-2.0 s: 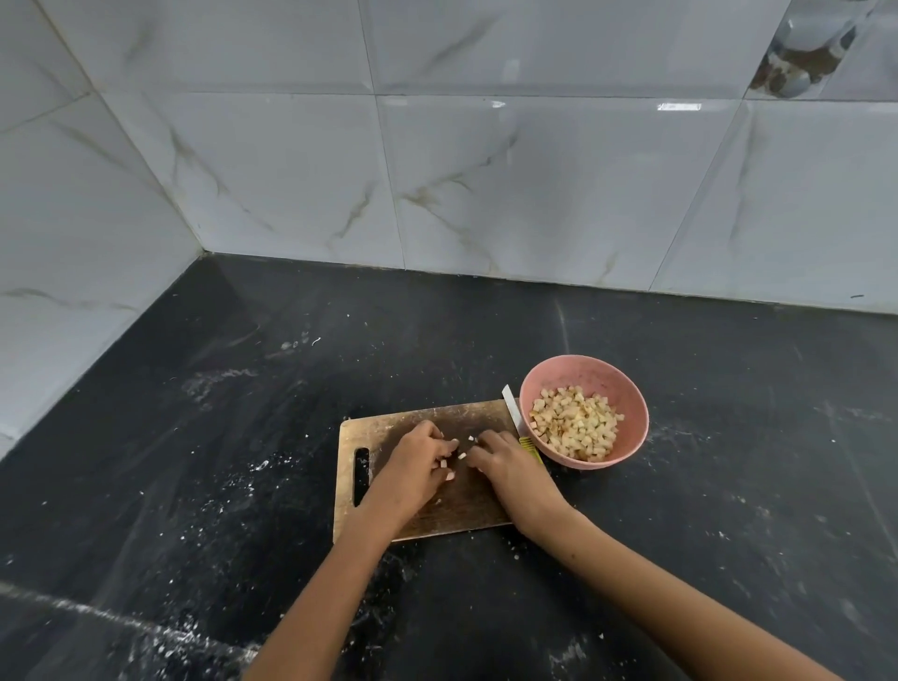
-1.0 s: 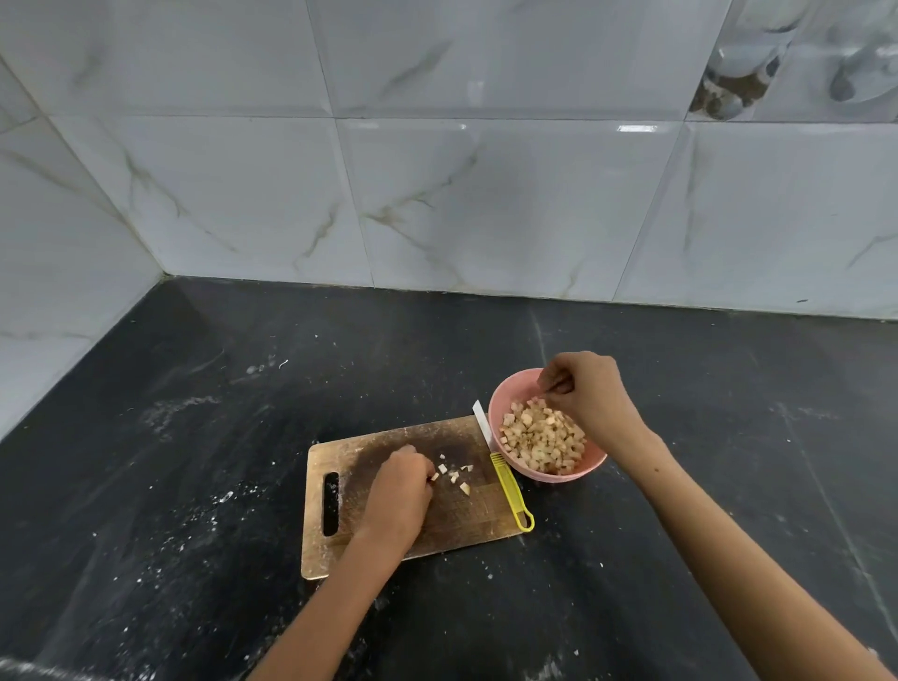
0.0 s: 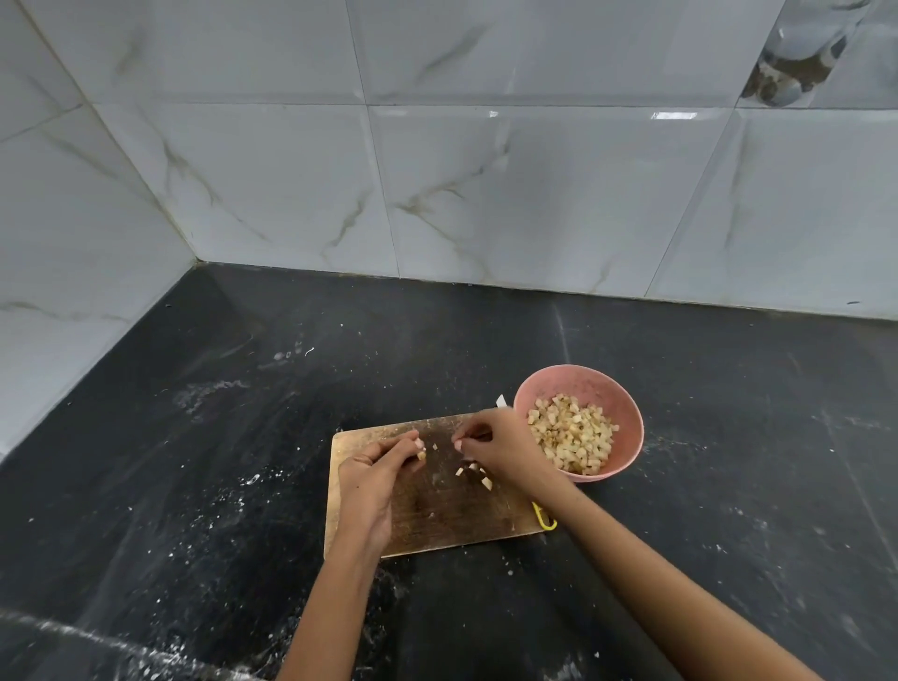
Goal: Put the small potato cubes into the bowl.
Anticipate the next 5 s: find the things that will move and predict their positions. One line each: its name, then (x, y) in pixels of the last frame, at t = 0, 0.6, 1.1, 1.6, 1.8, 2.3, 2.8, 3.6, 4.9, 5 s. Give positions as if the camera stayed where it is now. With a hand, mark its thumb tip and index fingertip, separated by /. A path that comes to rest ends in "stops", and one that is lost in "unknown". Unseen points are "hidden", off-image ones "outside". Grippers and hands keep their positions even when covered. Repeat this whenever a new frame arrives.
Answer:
pinch of small potato cubes: (420, 449) (578, 406) (573, 408) hidden hidden hidden hidden hidden hidden hidden
bunch of small potato cubes: (476, 473) (476, 473) (476, 473) (476, 473) (476, 473) (464, 463) (503, 441) (575, 400) hidden hidden
left hand: (419, 445)/(417, 435) (567, 406)/(576, 398) (555, 401)/(566, 391) (460, 417)/(469, 401) (414, 455)/(422, 427) (437, 444)/(445, 438) (439, 445)/(443, 434) (546, 398)/(543, 385) (427, 474)/(438, 458) (428, 477)/(439, 464)
right hand: (459, 440)/(452, 440) (602, 399)/(601, 389) (611, 404)/(599, 395) (547, 413)/(550, 403) (489, 462)/(481, 455) (466, 463)/(471, 432) (472, 477)/(461, 451) (582, 400)/(576, 392) (476, 490)/(460, 478) (479, 482)/(471, 476)

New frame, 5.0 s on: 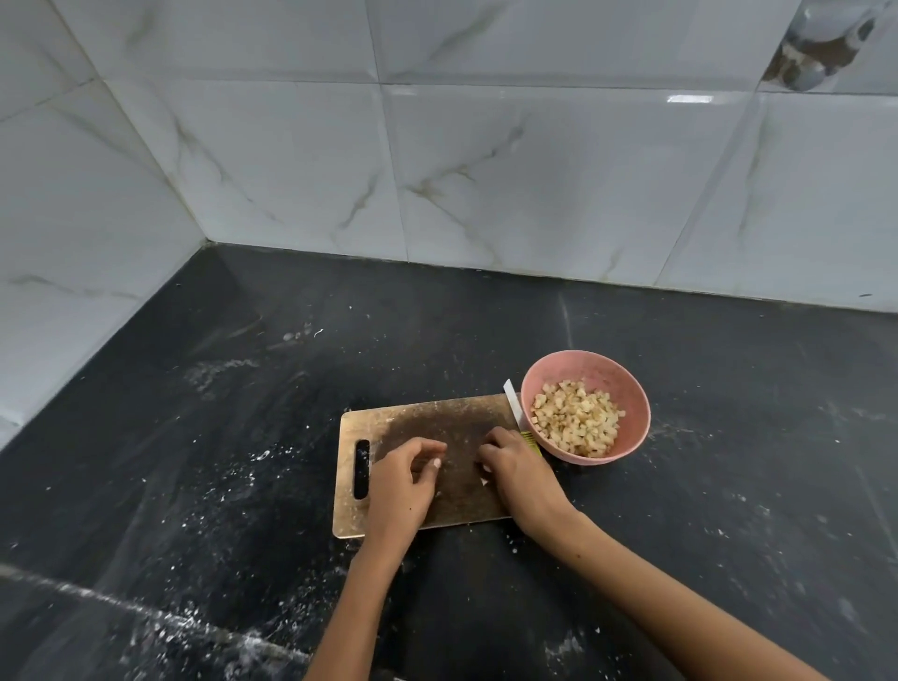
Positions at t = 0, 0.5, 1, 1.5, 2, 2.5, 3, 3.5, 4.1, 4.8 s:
yellow-handled knife: (528, 440) (528, 440) (528, 440) (528, 440) (528, 440) (528, 440) (528, 440) (536, 435) (544, 429) (521, 438)
left hand: (436, 457)/(447, 444) (482, 479)/(483, 458) (478, 494)/(477, 489) (491, 463)/(487, 453) (528, 428)/(518, 422) (562, 385)/(557, 372) (563, 395)/(561, 387) (560, 443)/(562, 404) (517, 442)/(511, 402) (459, 465)/(454, 431)
right hand: (485, 463)/(477, 458) (493, 453)/(487, 451) (488, 451)/(489, 450) (608, 388)/(581, 391) (595, 388)/(590, 382) (597, 385)/(585, 372) (610, 384)/(589, 364) (588, 439)/(572, 396) (548, 446)/(534, 412) (477, 470)/(485, 454)

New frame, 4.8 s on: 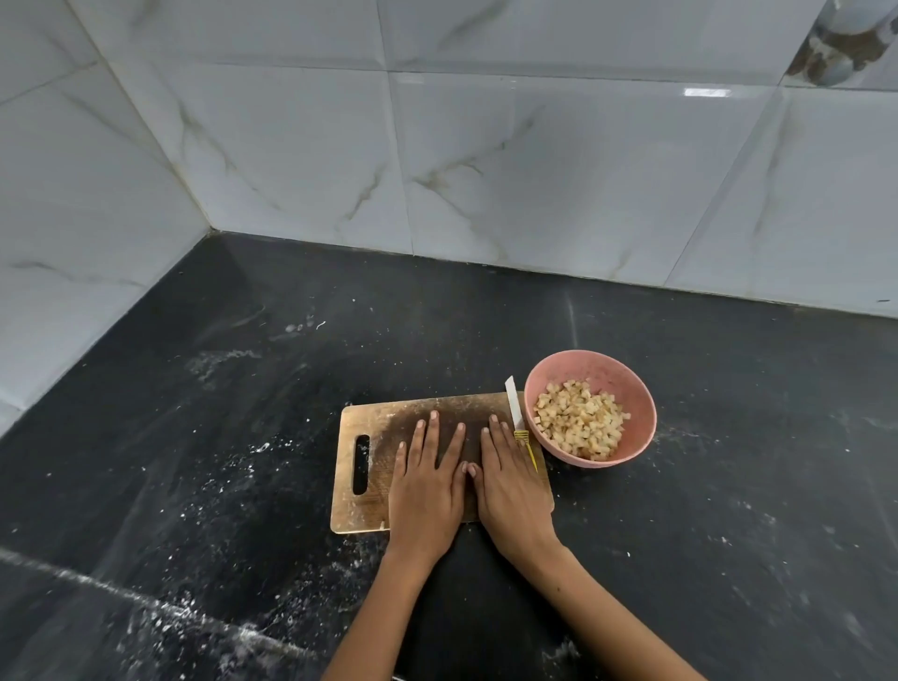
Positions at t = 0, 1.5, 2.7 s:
yellow-handled knife: (523, 438) (505, 430) (505, 430)
left hand: (459, 464)/(456, 429) (383, 545)/(401, 493) (516, 457)/(510, 414)
right hand: (477, 469)/(486, 452) (452, 481)/(435, 473) (558, 452)/(558, 442)

